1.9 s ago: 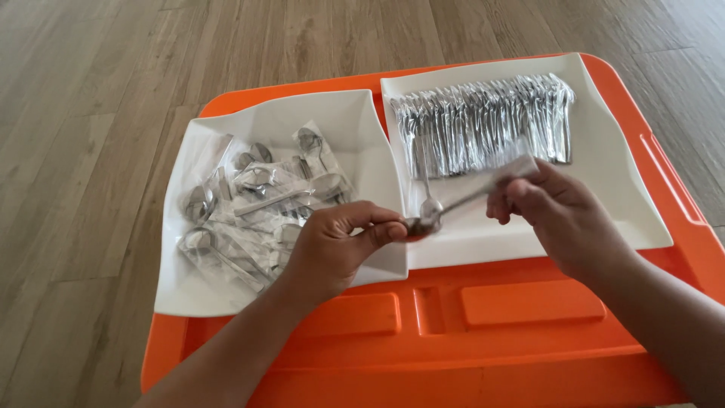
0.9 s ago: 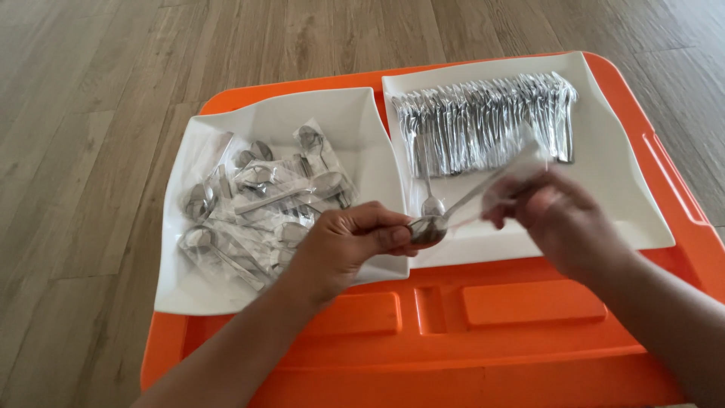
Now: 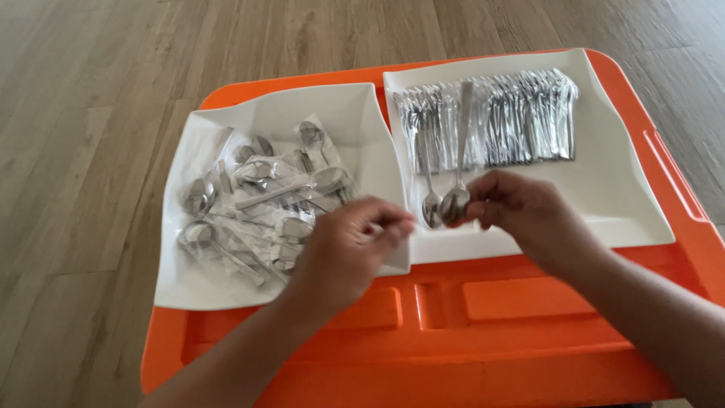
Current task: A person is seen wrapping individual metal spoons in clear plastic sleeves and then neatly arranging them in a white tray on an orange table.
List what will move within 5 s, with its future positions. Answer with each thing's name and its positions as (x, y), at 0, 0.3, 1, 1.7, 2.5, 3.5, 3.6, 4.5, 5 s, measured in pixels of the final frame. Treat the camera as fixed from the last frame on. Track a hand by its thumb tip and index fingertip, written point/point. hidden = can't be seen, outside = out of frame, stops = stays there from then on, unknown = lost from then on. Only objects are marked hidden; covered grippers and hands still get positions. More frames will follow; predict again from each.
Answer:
metal spoon in clear sleeve: (461, 159) (445, 168) (435, 175) (418, 179) stops
metal spoon in clear sleeve: (291, 190) (291, 190) (291, 190) (291, 190) (291, 190) (309, 199) (315, 202) (405, 198) (453, 211)
left hand: (411, 227)/(413, 223) (396, 220)/(396, 200) (401, 223)/(400, 203) (402, 226)/(403, 206) (402, 228)/(401, 210) (332, 225)/(338, 200) (329, 227)/(334, 206) (348, 187)/(355, 181) (387, 224)/(394, 228)
right hand: (473, 209)/(465, 205) (461, 210)/(456, 209) (446, 222)/(448, 197) (442, 223)/(441, 202) (438, 226)/(442, 202) (460, 222)/(458, 200) (461, 222)/(459, 200) (459, 249)/(454, 241) (514, 190)/(511, 204)

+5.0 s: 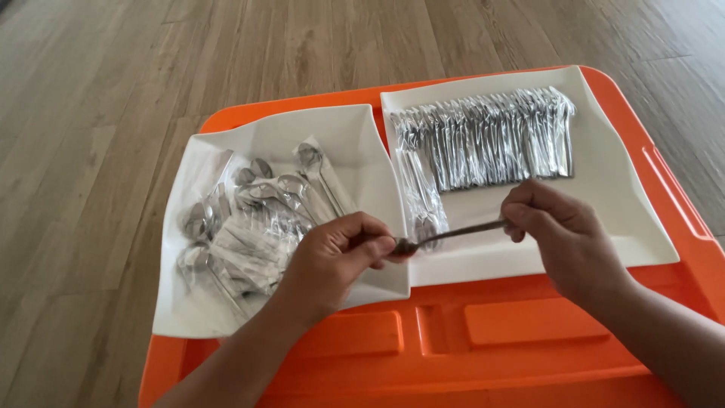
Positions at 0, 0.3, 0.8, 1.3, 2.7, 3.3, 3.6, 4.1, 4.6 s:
metal spoon in clear sleeve: (451, 233) (444, 233) (439, 222) (430, 230) (436, 218) (423, 229) (452, 288) (457, 290) (450, 284)
left hand: (386, 245)/(393, 248) (374, 226)/(387, 230) (358, 211)/(378, 220) (352, 216)/(366, 214) (353, 219)/(369, 225) (362, 221)/(376, 224) (416, 267)/(423, 266) (426, 270)/(424, 274) (438, 276)/(439, 275)
right hand: (512, 209)/(510, 222) (512, 206)/(510, 222) (514, 205)/(518, 218) (513, 224)/(494, 229) (520, 212)/(498, 222) (497, 221)/(485, 233) (470, 279)/(459, 265) (467, 278)/(470, 275) (471, 260)/(473, 265)

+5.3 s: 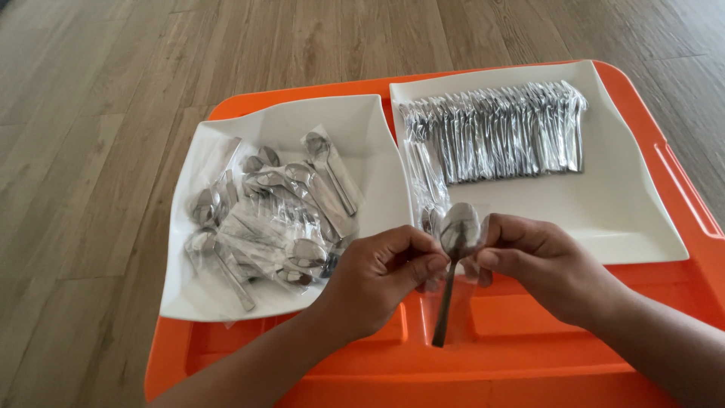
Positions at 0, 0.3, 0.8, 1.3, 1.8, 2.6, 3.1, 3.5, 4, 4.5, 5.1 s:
metal spoon in clear sleeve: (451, 274) (455, 281) (456, 281) (452, 305) (456, 299) (453, 283) (461, 272) (454, 284) (454, 274) (463, 234) (454, 220)
left hand: (437, 263)/(440, 263) (445, 280)/(445, 275) (446, 279)/(445, 276) (438, 263)/(435, 263) (431, 253)/(438, 259) (446, 278)/(445, 282) (444, 279)/(451, 272) (446, 277)/(447, 281) (444, 271)/(447, 274) (442, 273)/(444, 271) (439, 273)/(440, 260)
right hand: (482, 254)/(475, 265) (483, 265)/(472, 267) (485, 269)/(470, 266) (473, 281)/(472, 290) (478, 270)/(483, 286) (482, 271)/(464, 266) (482, 258)/(466, 258) (468, 283)/(452, 279) (471, 282)/(462, 280) (469, 282)/(461, 284) (464, 295)/(462, 292)

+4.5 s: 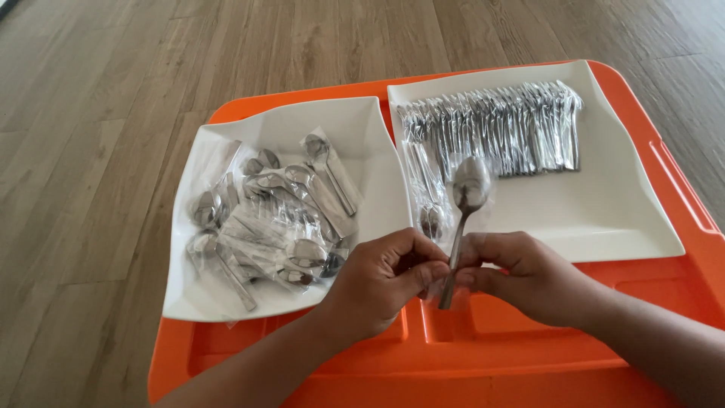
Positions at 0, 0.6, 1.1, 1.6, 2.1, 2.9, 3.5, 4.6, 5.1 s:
metal spoon in clear sleeve: (460, 232) (451, 219) (464, 259) (467, 256) (471, 256) (447, 271) (442, 228) (446, 219) (442, 217)
left hand: (439, 271)/(442, 269) (437, 271)/(438, 258) (445, 301)/(451, 290) (443, 290)/(444, 284) (439, 290)/(440, 279) (402, 244)/(398, 235) (430, 257)/(432, 257) (432, 267)/(433, 266) (434, 262)/(434, 257)
right hand: (467, 280)/(459, 282) (462, 293)/(460, 290) (488, 263)/(473, 269) (505, 243)/(492, 245) (515, 216)/(508, 222) (483, 283)/(484, 281) (470, 267)/(463, 261) (471, 265)/(461, 262) (473, 274)/(461, 268)

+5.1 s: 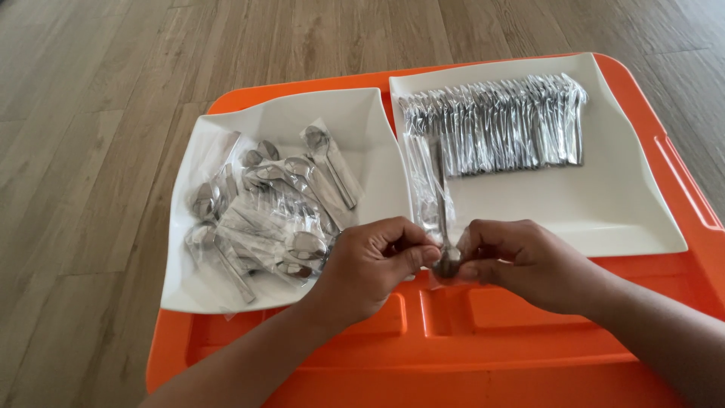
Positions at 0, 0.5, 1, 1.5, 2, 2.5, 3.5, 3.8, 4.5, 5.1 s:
metal spoon in clear sleeve: (443, 212) (446, 208) (454, 212) (474, 249) (479, 261) (472, 247) (449, 185) (444, 185) (437, 186) (437, 186)
metal spoon in clear sleeve: (317, 193) (317, 193) (317, 193) (317, 193) (317, 193) (317, 193) (317, 193) (317, 193) (316, 195) (332, 200)
left hand: (434, 257)/(434, 252) (428, 257)/(431, 257) (436, 267)/(433, 263) (443, 288)/(440, 286) (433, 290)/(430, 293) (437, 280)/(433, 279) (418, 235)/(408, 190) (420, 237)/(410, 193) (325, 213)/(330, 191) (361, 199)/(360, 196)
right hand: (473, 270)/(461, 263) (469, 259)/(466, 255) (483, 274)/(492, 265) (506, 225)/(504, 236) (525, 227)/(505, 247) (551, 214)/(514, 237) (462, 214)/(466, 200) (464, 213)/(462, 183) (469, 213)/(461, 192) (470, 225)/(459, 200)

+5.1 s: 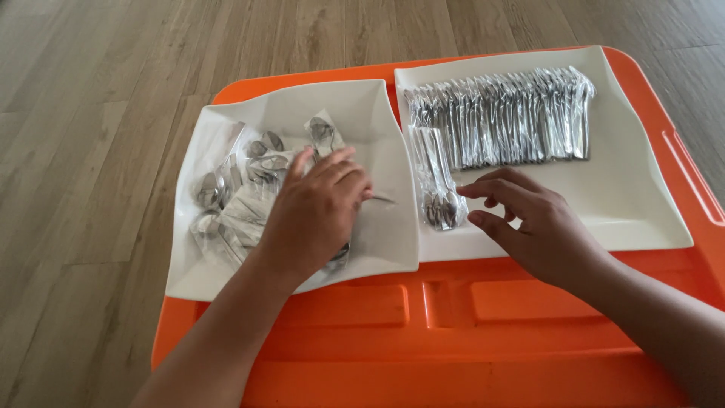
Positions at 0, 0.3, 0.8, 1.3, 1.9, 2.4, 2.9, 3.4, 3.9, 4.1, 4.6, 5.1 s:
metal spoon in clear sleeve: (338, 189) (385, 227) (435, 219) (451, 183) (442, 198) (438, 207) (433, 210) (431, 215) (429, 230) (430, 228) (435, 226) (461, 264)
left hand: (366, 190)/(364, 187) (405, 234)/(408, 228) (408, 240)/(391, 222) (386, 196)/(397, 194) (370, 185)/(371, 200) (374, 182)/(374, 180) (381, 188)/(377, 163) (391, 192)/(357, 213) (385, 190)/(382, 188) (380, 191)/(385, 180) (410, 217)/(413, 232) (446, 249)/(437, 256)
right hand: (475, 218)/(464, 192) (457, 259)/(445, 207) (493, 224)/(490, 231) (524, 195)/(514, 204) (511, 218)/(504, 235) (497, 233)/(495, 248) (484, 234)/(486, 248) (485, 240)/(482, 250) (469, 255)/(474, 260) (471, 251)/(481, 258) (467, 275)/(475, 281) (477, 248)/(463, 251)

